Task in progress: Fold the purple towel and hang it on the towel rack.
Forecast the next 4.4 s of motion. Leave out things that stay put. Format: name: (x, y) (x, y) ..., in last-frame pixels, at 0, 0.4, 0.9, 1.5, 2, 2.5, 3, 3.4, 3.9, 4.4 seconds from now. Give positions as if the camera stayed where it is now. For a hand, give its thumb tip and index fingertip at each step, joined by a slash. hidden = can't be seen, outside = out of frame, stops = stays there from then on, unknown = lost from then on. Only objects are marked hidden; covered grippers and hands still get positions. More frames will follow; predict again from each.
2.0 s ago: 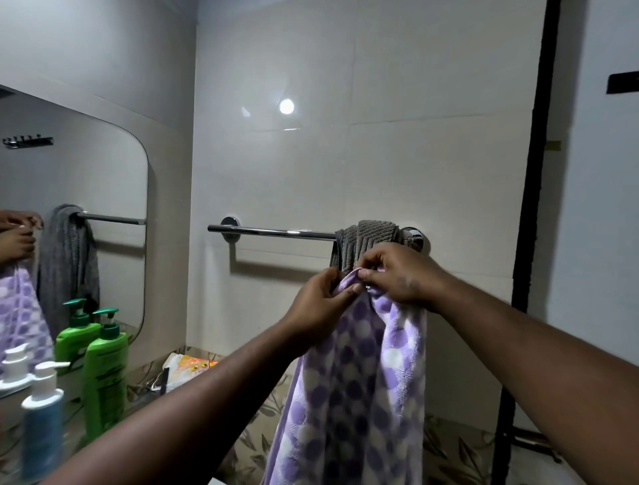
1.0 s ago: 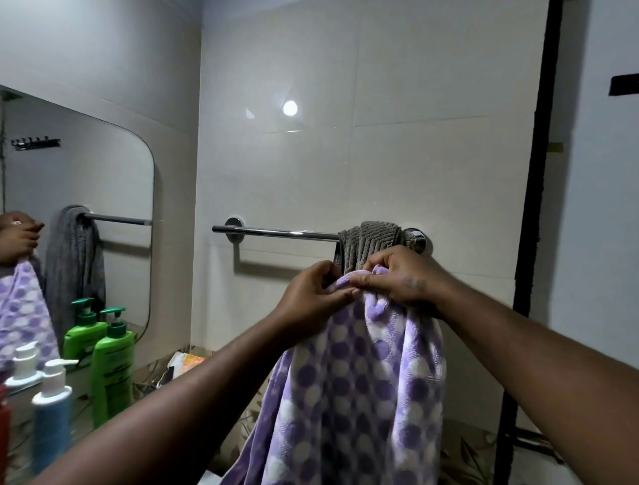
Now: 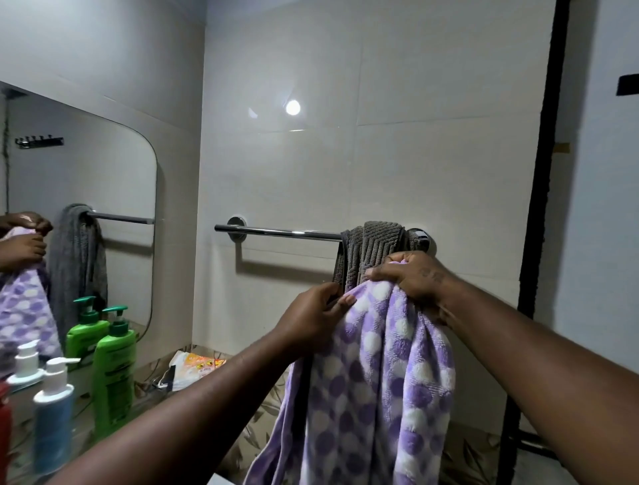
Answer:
purple polka-dot towel: (367, 388) (362, 390) (363, 391) (374, 395) (373, 397) (366, 389) (373, 389) (366, 389) (364, 390) (340, 391)
left hand: (352, 294)/(331, 310) (355, 282)/(344, 288) (353, 284)/(341, 287) (348, 302)/(353, 296) (344, 301)/(344, 298) (308, 320)/(315, 317) (336, 296)/(345, 274) (375, 279)/(361, 263) (356, 292)/(352, 295) (344, 291)/(340, 296)
right hand: (363, 274)/(381, 273) (348, 294)/(352, 299) (348, 299)/(355, 304) (347, 301)/(358, 302) (353, 313)/(344, 305) (369, 282)/(378, 291) (363, 287)/(371, 295) (362, 244)/(363, 260) (356, 274)/(359, 273) (384, 303)/(382, 288)

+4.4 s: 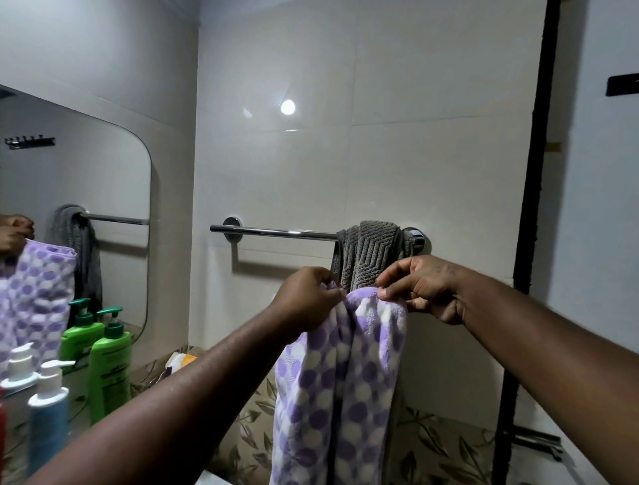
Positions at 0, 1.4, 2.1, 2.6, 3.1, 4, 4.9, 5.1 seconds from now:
purple polka-dot towel: (337, 390) (339, 408) (347, 400) (337, 385) (349, 371) (377, 353) (327, 341) (334, 359)
left hand: (341, 290)/(337, 296) (346, 314)/(355, 303) (363, 296)/(348, 299) (372, 256)/(354, 269) (353, 272)/(358, 265) (322, 330)/(309, 360) (239, 175)/(200, 195) (256, 191)/(248, 213)
right hand: (380, 302)/(379, 287) (353, 313)/(353, 299) (366, 288)/(367, 275) (376, 250)/(365, 263) (384, 230)/(373, 240) (440, 229)/(427, 237) (465, 206)/(432, 202) (437, 225)/(422, 235)

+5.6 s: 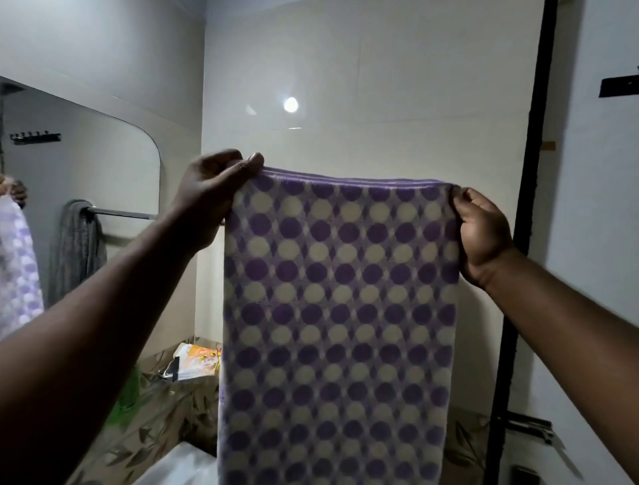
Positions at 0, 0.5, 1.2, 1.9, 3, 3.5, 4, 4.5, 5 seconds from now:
purple polka-dot towel: (337, 325) (348, 350) (363, 355) (352, 342) (260, 270) (242, 286) (242, 305) (251, 291) (264, 296)
left hand: (262, 158)/(228, 180) (304, 208)/(300, 222) (355, 204)/(350, 227) (341, 224)/(325, 223) (283, 218)/(278, 211) (286, 222)/(285, 217) (283, 237)/(271, 220) (297, 327)/(289, 282) (314, 363)/(312, 325)
right hand: (453, 188)/(435, 195) (400, 215)/(406, 235) (351, 216)/(356, 223) (365, 234)/(381, 228) (304, 188)/(298, 185) (242, 196)/(261, 218) (253, 213)/(259, 243) (263, 215)/(274, 210) (345, 241)/(350, 221)

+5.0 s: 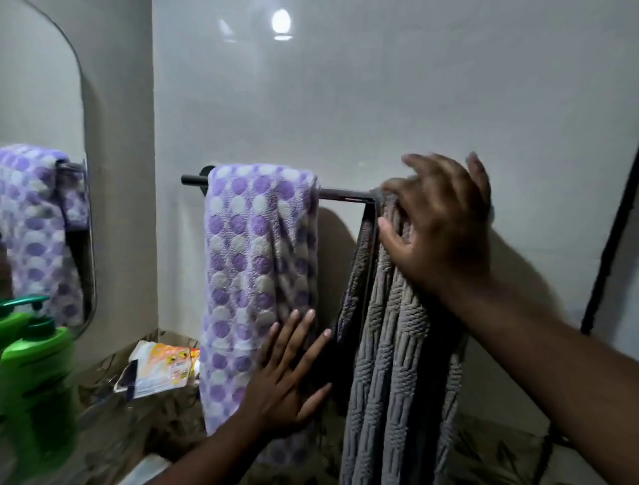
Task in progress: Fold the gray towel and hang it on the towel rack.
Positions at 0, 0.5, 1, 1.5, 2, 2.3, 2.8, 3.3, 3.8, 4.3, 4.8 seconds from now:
purple polka-dot towel: (260, 295) (267, 332) stops
gray textured towel: (399, 345) (400, 344) (418, 346) (434, 343) (444, 372) (470, 475) (463, 458) (449, 406) (467, 382) (443, 382) (460, 372)
left hand: (327, 379)/(324, 329) (394, 218)/(390, 229) (429, 231)/(424, 255) (498, 313)/(469, 279) (440, 289)/(457, 286) (501, 295)/(505, 310) (542, 260)/(543, 258) (559, 198)/(529, 208) (518, 212)/(487, 226) (511, 154)/(468, 171) (579, 53)/(523, 120)
right hand: (387, 214)/(395, 183) (447, 244)/(476, 213) (487, 387)/(480, 341) (511, 321)/(533, 275) (577, 330)/(613, 309) (546, 306)/(541, 322) (535, 310)/(595, 295) (578, 226)/(587, 227) (622, 170)/outside outside outside/(566, 276)

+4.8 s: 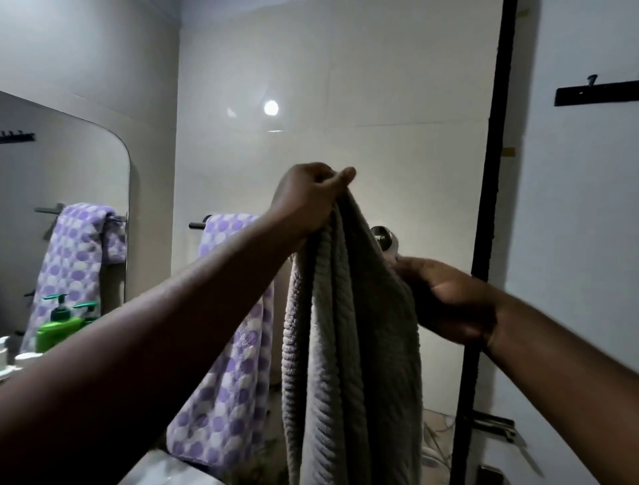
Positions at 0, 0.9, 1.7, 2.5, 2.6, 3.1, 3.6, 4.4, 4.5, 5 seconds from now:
gray textured towel: (351, 345) (339, 365) (344, 348) (344, 373) (346, 361) (350, 358) (347, 373) (311, 354) (309, 353) (316, 353)
left hand: (357, 169)/(340, 197) (383, 233)/(358, 245) (356, 197)/(351, 211) (375, 273)/(364, 266) (367, 241)/(361, 244) (364, 252)/(366, 232) (367, 265)/(371, 261) (334, 225)/(326, 226) (327, 224)/(319, 225) (325, 214)/(310, 226)
right hand: (384, 267)/(359, 272) (364, 224)/(368, 231) (387, 236)/(382, 248) (377, 212)/(378, 221) (379, 212)/(376, 225) (365, 226)/(377, 220) (367, 233)/(372, 238) (373, 300)/(367, 298) (380, 306)/(377, 307) (411, 255)/(409, 248)

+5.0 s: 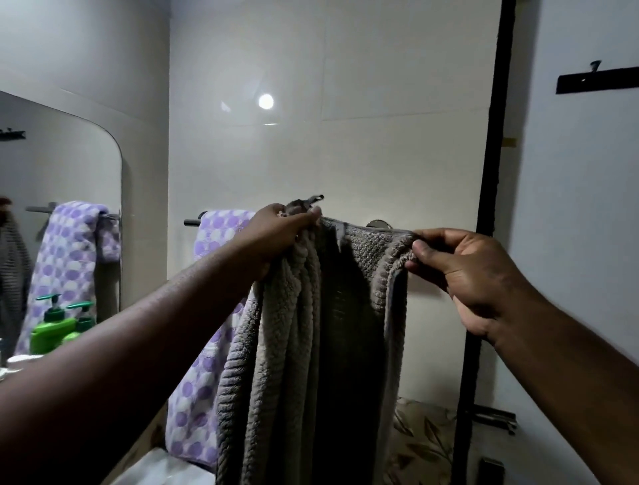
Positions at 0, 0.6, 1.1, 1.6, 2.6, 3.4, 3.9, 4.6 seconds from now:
gray textured towel: (315, 350) (318, 379) (343, 369) (356, 374) (353, 383) (345, 393) (367, 386) (378, 373)
left hand: (322, 208)/(306, 221) (368, 226)/(361, 237) (351, 243)/(352, 257) (353, 245)/(355, 229) (356, 261)/(344, 254) (364, 272)/(363, 270) (374, 273)/(376, 280) (361, 283)/(370, 298)
right hand: (411, 249)/(408, 241) (327, 260)/(325, 247) (363, 254)/(365, 252) (366, 243)/(375, 237) (354, 248)/(367, 246) (367, 276)/(371, 260) (386, 256)/(378, 239) (365, 232)/(377, 234)

